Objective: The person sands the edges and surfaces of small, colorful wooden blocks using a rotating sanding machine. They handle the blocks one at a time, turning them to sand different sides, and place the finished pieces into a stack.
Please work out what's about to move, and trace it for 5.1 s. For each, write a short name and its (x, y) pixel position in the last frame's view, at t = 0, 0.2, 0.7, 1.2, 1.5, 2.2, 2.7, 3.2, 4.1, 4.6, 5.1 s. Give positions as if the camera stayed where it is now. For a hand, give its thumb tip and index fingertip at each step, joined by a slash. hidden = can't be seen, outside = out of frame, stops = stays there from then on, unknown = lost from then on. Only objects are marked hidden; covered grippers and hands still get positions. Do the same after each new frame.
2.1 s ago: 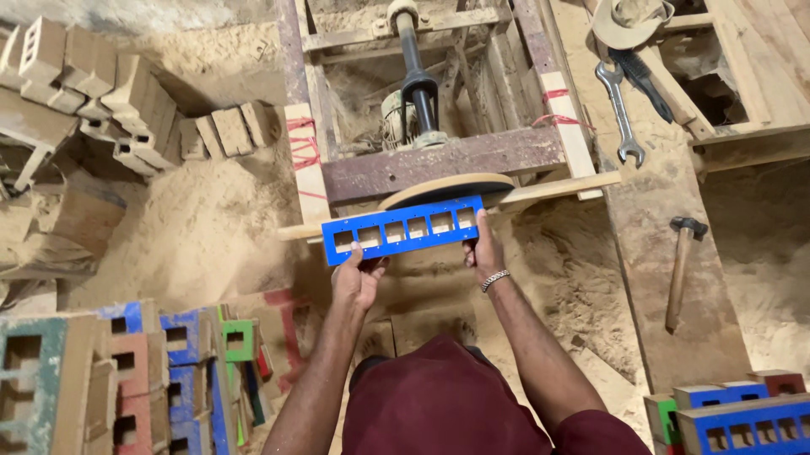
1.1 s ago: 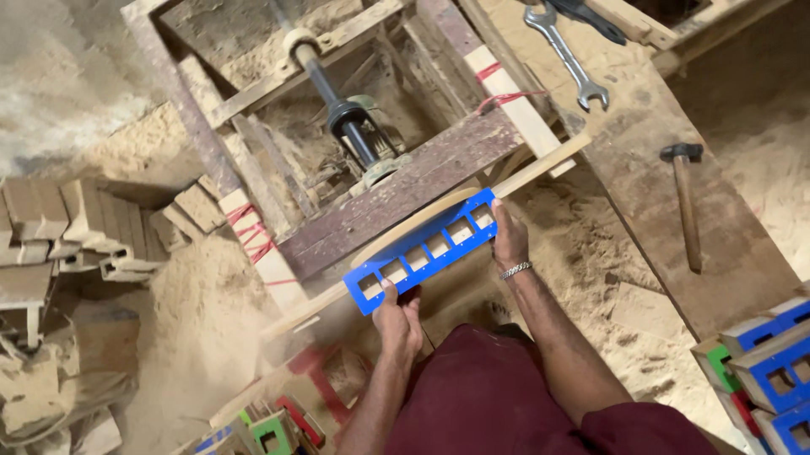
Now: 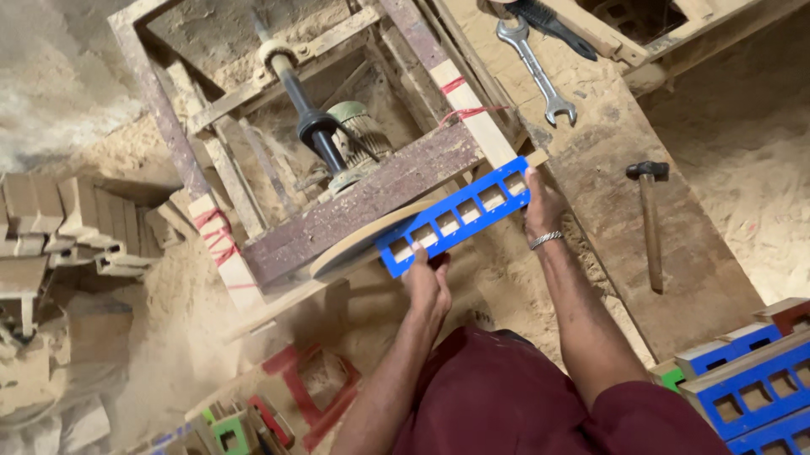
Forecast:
blue-faced wooden block with square holes: (456, 217) (474, 205) (490, 314) (439, 380) (432, 377) (389, 341) (395, 336) (441, 312) (443, 344) (401, 332) (419, 321)
left hand: (417, 248)/(418, 241) (433, 234)/(437, 228) (428, 336)/(429, 320) (403, 354)/(435, 335) (396, 358)/(425, 337) (356, 303)/(374, 303) (364, 297)/(377, 298) (410, 274)/(421, 275) (428, 347)/(424, 323) (370, 298)/(385, 301) (389, 285)/(401, 289)
right hand: (535, 171)/(527, 172) (552, 158)/(538, 173) (509, 308)/(525, 285) (441, 378)/(444, 347) (449, 352)/(440, 339) (374, 304)/(376, 323) (383, 292)/(389, 308) (433, 268)/(433, 278) (453, 339)/(447, 321) (388, 291)/(390, 303) (413, 277)/(415, 287)

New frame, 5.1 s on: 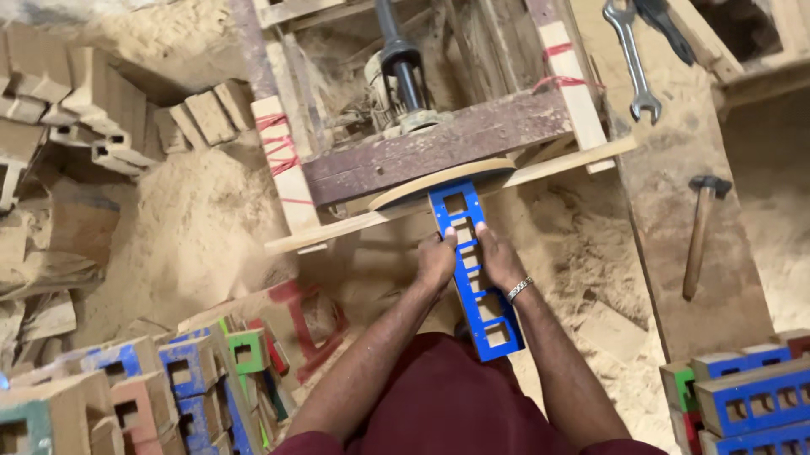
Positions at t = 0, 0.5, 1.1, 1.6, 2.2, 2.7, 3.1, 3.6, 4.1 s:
blue-faced wooden block with square holes: (475, 270) (510, 260) (537, 281) (496, 312) (472, 291) (444, 268) (432, 262) (405, 220) (384, 204)
left hand: (453, 231)/(460, 238) (487, 220)/(491, 227) (519, 311)/(502, 293) (406, 317)/(430, 307) (383, 325)/(404, 297) (378, 290)/(393, 277) (369, 280)/(376, 269) (346, 236)/(358, 236) (331, 220)/(343, 225)
right hand: (482, 227)/(474, 238) (520, 215)/(507, 226) (542, 302)/(571, 277) (459, 354)/(464, 322) (555, 310)/(531, 293) (524, 250)/(505, 242) (512, 239)/(497, 241) (488, 203)/(469, 202) (460, 183)/(448, 190)

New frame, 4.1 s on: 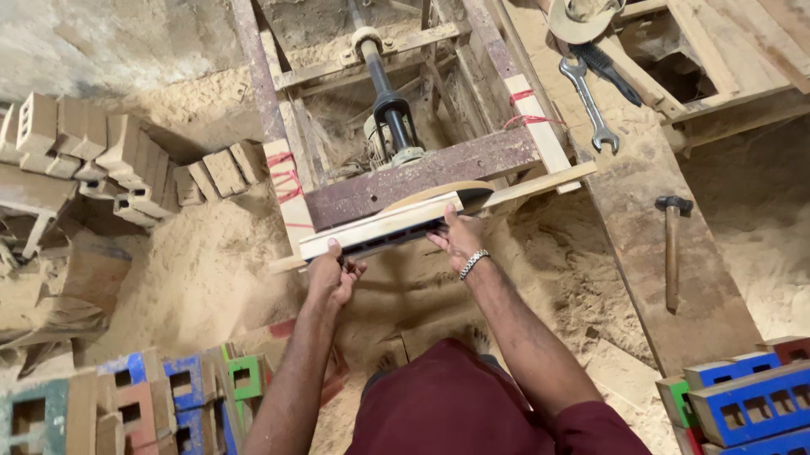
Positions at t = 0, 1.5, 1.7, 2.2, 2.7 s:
blue-faced wooden block with square holes: (382, 227) (508, 193) (511, 212) (737, 326) (745, 397)
left hand: (333, 243)/(343, 249) (469, 204)/(473, 209) (453, 234)/(458, 236) (520, 288)/(522, 299) (412, 298)/(399, 296)
right hand: (450, 207)/(440, 215) (580, 172)/(562, 172) (581, 227)/(571, 205) (697, 338)/(740, 356) (692, 336)/(710, 335)

